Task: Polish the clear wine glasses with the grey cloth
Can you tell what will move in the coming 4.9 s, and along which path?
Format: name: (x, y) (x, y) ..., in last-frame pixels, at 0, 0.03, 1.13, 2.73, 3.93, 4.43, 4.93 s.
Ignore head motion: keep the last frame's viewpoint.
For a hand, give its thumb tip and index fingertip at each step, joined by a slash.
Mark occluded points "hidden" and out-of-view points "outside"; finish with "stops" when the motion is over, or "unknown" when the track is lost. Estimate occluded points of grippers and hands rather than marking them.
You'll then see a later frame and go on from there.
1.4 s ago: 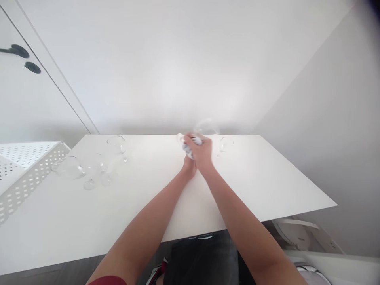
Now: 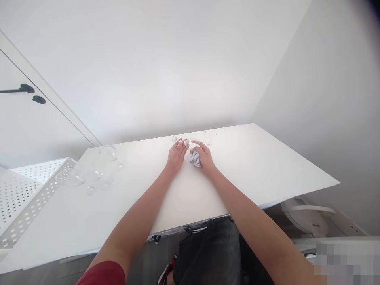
clear wine glass: (183, 143) (183, 143) (185, 149) (162, 146) (178, 146) (180, 145) (183, 142)
grey cloth: (195, 159) (196, 158) (192, 158) (186, 155) (185, 150) stops
left hand: (180, 141)/(182, 140) (182, 141)/(184, 141) (183, 144)/(185, 148) (160, 140)/(162, 144) (179, 142)/(178, 141) (179, 142)/(181, 138) (183, 144)/(184, 136)
right hand: (195, 147)/(191, 142) (195, 147)/(191, 142) (197, 143)/(193, 149) (190, 149)/(191, 148) (187, 160)/(188, 138) (187, 159)/(190, 137) (189, 156)/(193, 137)

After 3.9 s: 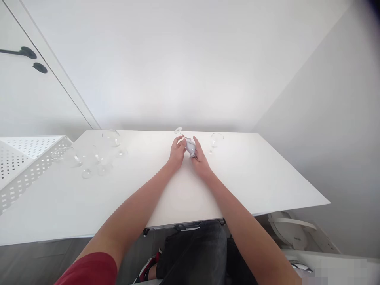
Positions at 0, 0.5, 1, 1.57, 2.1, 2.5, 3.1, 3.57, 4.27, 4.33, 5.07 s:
clear wine glass: (186, 142) (187, 141) (191, 139) (190, 139) (191, 144) (196, 156) (190, 147) (199, 146) (201, 149) stops
grey cloth: (191, 147) (191, 149) (193, 148) (195, 146) (198, 150) (205, 151) (210, 140) (205, 143) (204, 148) stops
left hand: (186, 138)/(185, 137) (187, 138)/(188, 134) (191, 141)/(192, 133) (193, 143)/(191, 133) (189, 145)/(187, 141) (193, 147)/(198, 165) (196, 156)/(197, 153) (199, 151)/(203, 157) (203, 158)/(195, 164) (205, 159)/(196, 163) (201, 152)/(195, 160)
right hand: (191, 158)/(196, 136) (192, 156)/(197, 135) (194, 154)/(200, 135) (199, 149)/(202, 135) (201, 147)/(203, 136) (207, 149)/(206, 143) (225, 140)/(219, 141) (210, 143)/(208, 136) (201, 148)/(201, 144) (199, 149)/(202, 144) (203, 145)/(201, 145)

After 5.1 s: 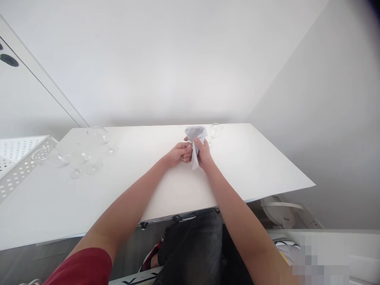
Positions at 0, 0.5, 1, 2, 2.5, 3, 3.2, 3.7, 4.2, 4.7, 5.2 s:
clear wine glass: (194, 142) (194, 143) (194, 150) (196, 142) (184, 135) (179, 134) (182, 134) (177, 139) stops
grey cloth: (196, 141) (198, 146) (195, 149) (194, 146) (184, 153) (183, 147) (184, 154) (180, 160) (180, 160) (181, 159) (183, 159)
left hand: (192, 146)/(187, 154) (191, 149)/(188, 158) (191, 158)/(182, 160) (190, 147)/(183, 155) (186, 139)/(184, 143) (183, 136)/(181, 127) (181, 135)/(185, 129) (177, 133)/(180, 132) (172, 130)/(177, 133) stops
right hand: (194, 138)/(192, 139) (206, 135)/(189, 135) (193, 140)/(192, 143) (199, 134)/(192, 131) (186, 137)/(183, 138) (184, 144)/(183, 141) (183, 144)/(183, 139) (177, 148)/(177, 148) (175, 148)/(175, 149) (176, 149)/(176, 148) (179, 147)/(179, 149)

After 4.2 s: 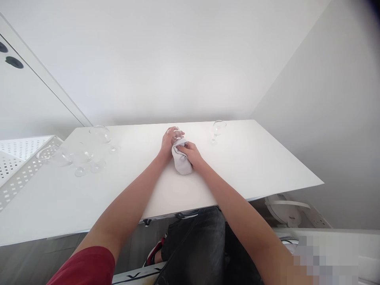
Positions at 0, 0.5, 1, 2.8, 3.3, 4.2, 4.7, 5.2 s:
left hand: (173, 127)/(178, 130) (174, 127)/(179, 131) (173, 126)/(180, 131) (169, 125)/(180, 129) (169, 124)/(178, 128) stops

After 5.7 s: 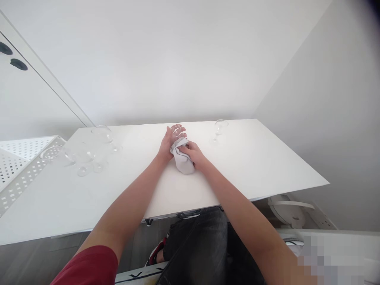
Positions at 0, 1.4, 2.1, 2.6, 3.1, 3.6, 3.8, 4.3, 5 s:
clear wine glass: (178, 135) (172, 135) (178, 130) (176, 130) (180, 131) (181, 136) (185, 141) (183, 137) (181, 138)
grey cloth: (182, 157) (184, 147) (194, 143) (199, 140) (199, 135) (202, 135) (201, 142) (202, 138) (196, 147)
left hand: (167, 123)/(179, 127) (159, 124)/(169, 127) (168, 127)/(169, 124) (167, 127)/(168, 125) (180, 134)/(174, 125) (182, 143)/(177, 131) (183, 152)/(178, 139) (181, 144)/(175, 133) (180, 146)/(175, 134)
right hand: (180, 146)/(179, 146) (191, 136)/(189, 140) (201, 135)/(198, 137) (203, 135)/(201, 135) (203, 132)/(200, 129) (204, 133)/(202, 134) (211, 131)/(199, 137) (209, 137)/(205, 135) (194, 136)/(195, 141)

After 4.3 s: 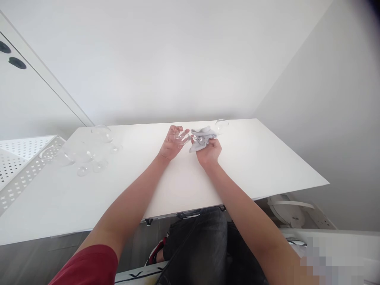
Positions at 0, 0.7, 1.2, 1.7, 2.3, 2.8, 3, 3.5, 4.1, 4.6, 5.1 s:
clear wine glass: (183, 137) (181, 138) (182, 140) (179, 137) (180, 138) (191, 137) (197, 137) (239, 143) (234, 134) (231, 132) (230, 131)
grey cloth: (202, 138) (196, 147) (196, 148) (195, 143) (183, 154) (189, 151) (190, 151) (228, 153) (225, 146) stops
left hand: (181, 144)/(175, 133) (180, 146)/(175, 133) (179, 149)/(175, 137) (176, 139)/(174, 129) (184, 134)/(182, 125) (169, 125)/(180, 124) (166, 124)/(176, 129) (180, 129)/(176, 142) (185, 131)/(178, 143) stops
right hand: (210, 137)/(205, 135) (194, 136)/(195, 141) (196, 138)/(197, 144) (200, 136)/(200, 143) (180, 149)/(181, 150) (187, 146)/(186, 149) (190, 145)/(190, 149) (229, 146)/(229, 152) (227, 140)/(227, 144) (225, 139)/(226, 142) (225, 140)/(225, 140)

